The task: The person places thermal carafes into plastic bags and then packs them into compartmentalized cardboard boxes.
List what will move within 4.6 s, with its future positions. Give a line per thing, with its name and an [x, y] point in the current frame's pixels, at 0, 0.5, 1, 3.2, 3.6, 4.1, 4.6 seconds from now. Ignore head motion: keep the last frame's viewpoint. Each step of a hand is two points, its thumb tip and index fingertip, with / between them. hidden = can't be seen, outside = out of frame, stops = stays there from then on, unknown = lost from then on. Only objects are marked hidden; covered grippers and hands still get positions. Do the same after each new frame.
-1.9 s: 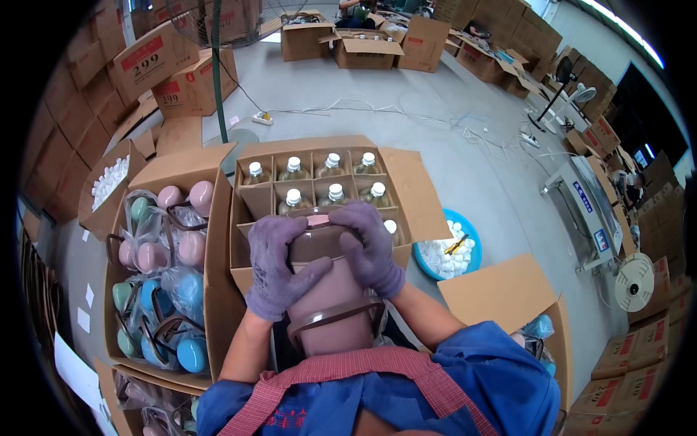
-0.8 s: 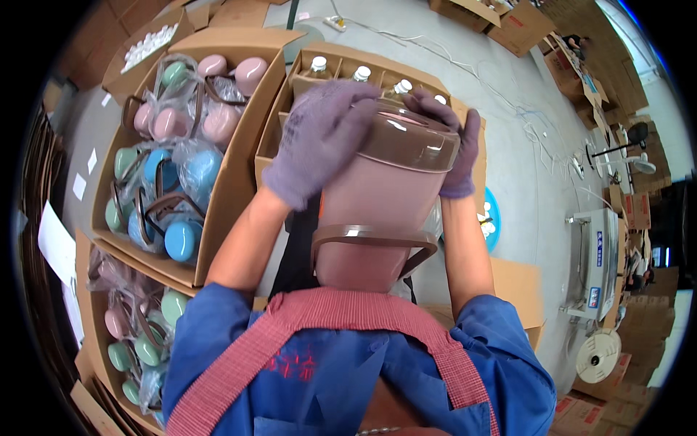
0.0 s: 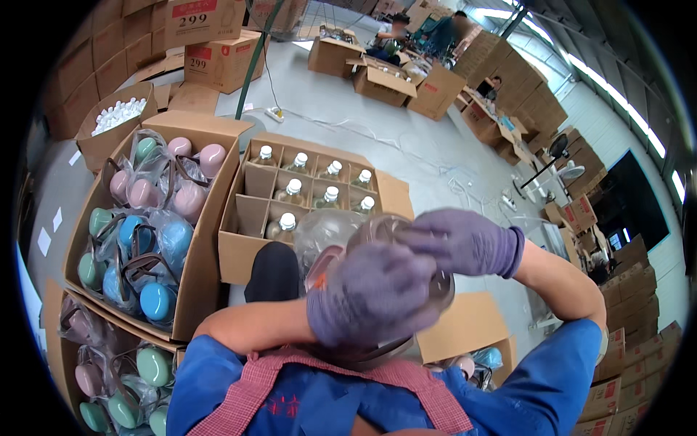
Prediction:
pink thermal carafe: [365, 305] [368, 301] [285, 279] [312, 268] [327, 252] [319, 264] [320, 251]
brown carafe base cap: [403, 262] [413, 264] [270, 232] [316, 205] [335, 183] hidden hidden
clear plastic bag: [325, 234] [325, 234] [368, 249] [341, 157] [345, 212] [293, 244] [287, 231]
left hand: [426, 312]/[421, 294] [433, 294]/[425, 286] [198, 213]/[221, 233] [259, 184]/[263, 179] [273, 288]/[275, 283] [319, 298]/[295, 278] [325, 272]/[311, 263]
right hand: [425, 266]/[403, 243] [431, 260]/[427, 245] [421, 175]/[419, 174] [363, 178]/[360, 170] [351, 271]/[359, 243] [353, 360]/[354, 352] [353, 346]/[350, 341]

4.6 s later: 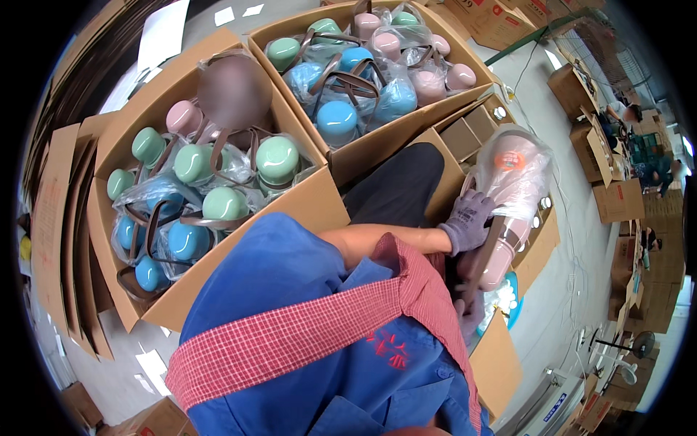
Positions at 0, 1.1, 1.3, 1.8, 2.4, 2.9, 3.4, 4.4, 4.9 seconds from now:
pink thermal carafe: [503, 213] [475, 53] [436, 36] [186, 89] [154, 145] stops
green thermal carafe: [148, 147] [155, 147] [138, 152] [100, 222] [121, 167] [244, 31] [499, 199] [527, 190] [485, 214]
brown carafe base cap: hidden hidden hidden [101, 139] [146, 80] [374, 13] [531, 155] [548, 162] [521, 211]
clear plastic bag: [512, 174] [468, 63] [433, 45] [179, 96] [143, 157] hidden hidden hidden hidden
clear plastic bag: hidden [167, 162] [152, 163] [100, 199] [124, 156] [394, 117] [467, 143] stops
left hand: [495, 229]/[490, 213] [155, 148]/[148, 149] [111, 139]/[108, 148] [101, 327]/[100, 320] [97, 315]/[93, 294] [80, 122]/[102, 120] [452, 274]/[468, 266] [557, 131]/[556, 144] [525, 157]/[535, 149]
right hand: [458, 299]/[460, 294] [505, 118]/[505, 111] [495, 98]/[493, 89] outside [168, 103]/[185, 75] [435, 213]/[433, 209] [520, 162]/[524, 153] [562, 180]/[560, 176] [537, 218]/[539, 218]

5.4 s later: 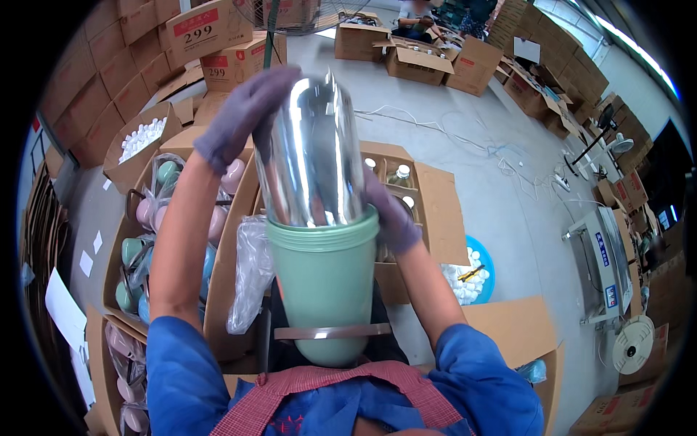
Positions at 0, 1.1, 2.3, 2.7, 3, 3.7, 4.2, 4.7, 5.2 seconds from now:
green thermal carafe: [325, 283] [321, 260] [313, 272] [324, 278] [326, 289] [353, 304] [385, 288] [354, 260] [329, 278]
brown carafe base cap: hidden [363, 142] [308, 216] [321, 224] [325, 232] [404, 231] [429, 240] [370, 213] [337, 193]
clear plastic bag: [251, 272] [251, 272] [251, 272] [251, 272] [251, 272] [251, 272] [260, 275] [298, 120] [329, 236]
silvered glass liner: [310, 158] [320, 231] hidden hidden hidden hidden hidden hidden hidden
left hand: [293, 98]/[299, 78] [339, 184]/[357, 136] [249, 165]/[287, 170] [280, 225]/[278, 198] [313, 267]/[298, 218] [365, 264]/[367, 228] [267, 226]/[260, 216] [304, 151]/[300, 152] [245, 283]/[244, 271]
right hand: [367, 179]/[344, 162] [349, 153]/[348, 127] [347, 209]/[337, 195] [362, 210]/[356, 196] [352, 247]/[356, 205] [396, 199]/[371, 199] [411, 225]/[409, 217] [378, 155]/[368, 152] [389, 361]/[374, 346]

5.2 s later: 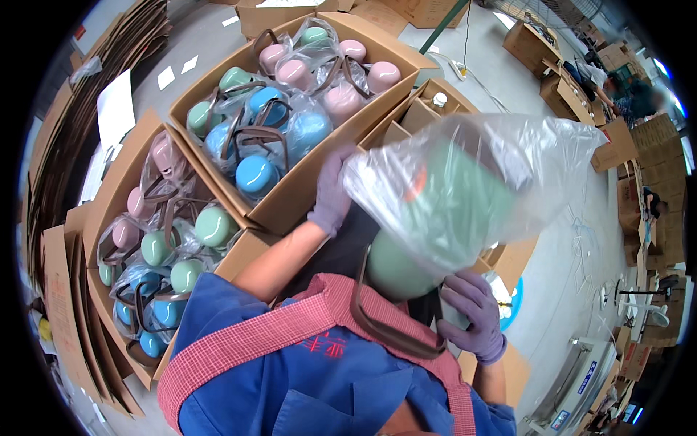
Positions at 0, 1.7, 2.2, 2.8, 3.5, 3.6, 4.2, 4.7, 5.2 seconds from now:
green thermal carafe: [441, 218] [460, 173] [375, 36] [282, 55] [317, 36] stops
pink thermal carafe: [272, 58] [276, 54] outside [291, 21] [291, 70] [298, 43] [429, 235] [458, 232] [463, 236]
brown carafe base cap: hidden hidden hidden hidden [465, 157] [454, 175] [469, 149] stops
clear plastic bag: [468, 185] [457, 168] [373, 36] [284, 64] [297, 53] [299, 52] [311, 43] stops
clear plastic bag: [270, 72] [277, 66] outside [353, 28] [406, 112] [410, 130] [458, 137] stops
silvered glass liner: [436, 105] [436, 105] [436, 105] [436, 105] [436, 105] [436, 105] [436, 105] [436, 105] [478, 91]
left hand: [361, 170]/[366, 158] [273, 23]/[267, 26] outside [150, 36]/[148, 28] [161, 47]/[172, 50] [154, 34]/[165, 38] [398, 312]/[426, 301] [444, 59]/[443, 61] [481, 92]/[496, 77]
right hand: [446, 323]/[445, 301] [574, 222]/[578, 225] [473, 3]/outside [318, 46]/[307, 41] [486, 163]/[483, 160] [479, 184]/[474, 182] [516, 171]/[485, 163] [522, 215]/[507, 221] [532, 171]/[506, 162]

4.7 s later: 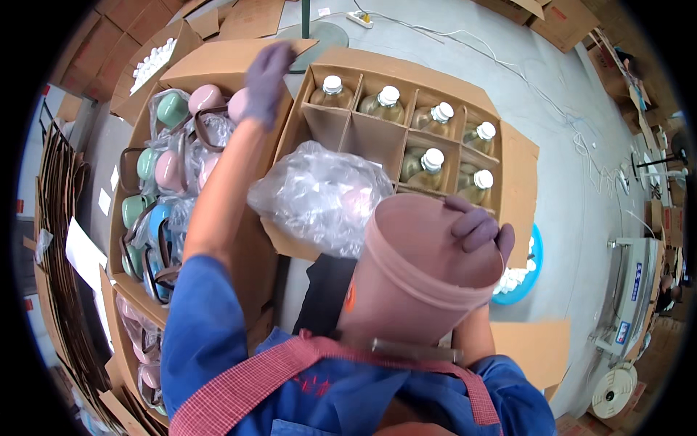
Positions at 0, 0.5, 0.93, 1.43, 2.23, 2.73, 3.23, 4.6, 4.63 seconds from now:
pink thermal carafe: [414, 278] [423, 280] [406, 304] [432, 328] [428, 316] stops
brown carafe base cap: [354, 203] [354, 203] [354, 203] [343, 205] [469, 144] [439, 172] [414, 195] [435, 144] [429, 133]
clear plastic bag: [321, 198] [321, 198] [321, 198] [319, 212] [496, 162] [417, 113] [264, 164] [240, 179] [240, 179]
silvered glass liner: [331, 95] [342, 69] [457, 232] [475, 318] [448, 294] stops
left hand: [285, 48]/[293, 46] [350, 65]/[358, 28] [626, 147]/[572, 81] [326, 198]/[332, 163] [423, 118]/[420, 107] [232, 35]/[246, 22] [335, 175]/[340, 152] [408, 109]/[392, 91] [400, 105]/[386, 85]
right hand: [496, 234]/[475, 251] [493, 138]/[450, 132] [576, 214]/[505, 159] [529, 275]/[501, 234] [447, 165]/[444, 159] [564, 203]/[544, 193] [417, 204]/[418, 184] [436, 141]/[452, 128] [454, 150]/[459, 140]

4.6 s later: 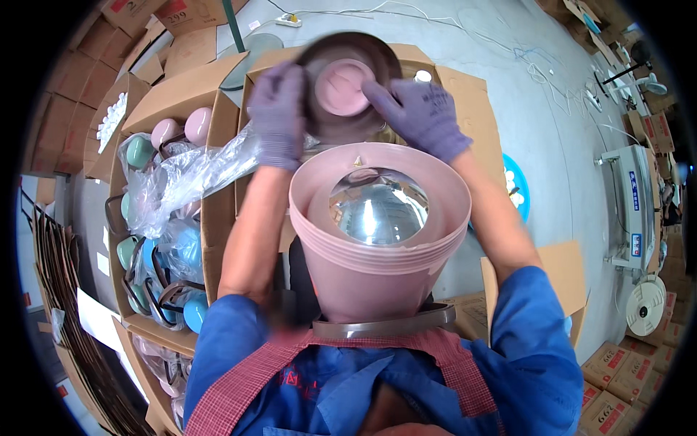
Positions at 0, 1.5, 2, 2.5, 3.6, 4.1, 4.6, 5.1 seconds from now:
pink thermal carafe: [377, 249] [360, 290] [376, 286] [375, 307] [378, 385] [395, 355] [372, 206] [369, 230]
brown carafe base cap: [346, 87] [361, 229] [379, 225] [381, 246] [450, 364] [452, 320] [400, 168] [384, 190]
clear plastic bag: [196, 174] [196, 174] [196, 174] [196, 174] [196, 174] [196, 174] [221, 164] [233, 135]
left hand: [311, 73]/[299, 63] [306, 182]/[335, 145] [303, 192]/[335, 171] [289, 177]/[331, 154] [453, 333]/[464, 307] [465, 336]/[470, 322] [307, 106]/[290, 108] [297, 110]/[302, 120]
right hand: [373, 94]/[382, 88] [459, 171]/[422, 160] [454, 161]/[425, 168] [502, 213]/[447, 178] [500, 272]/[475, 239] [491, 258]/[469, 232] [417, 159]/[418, 140] [354, 108]/[349, 105]

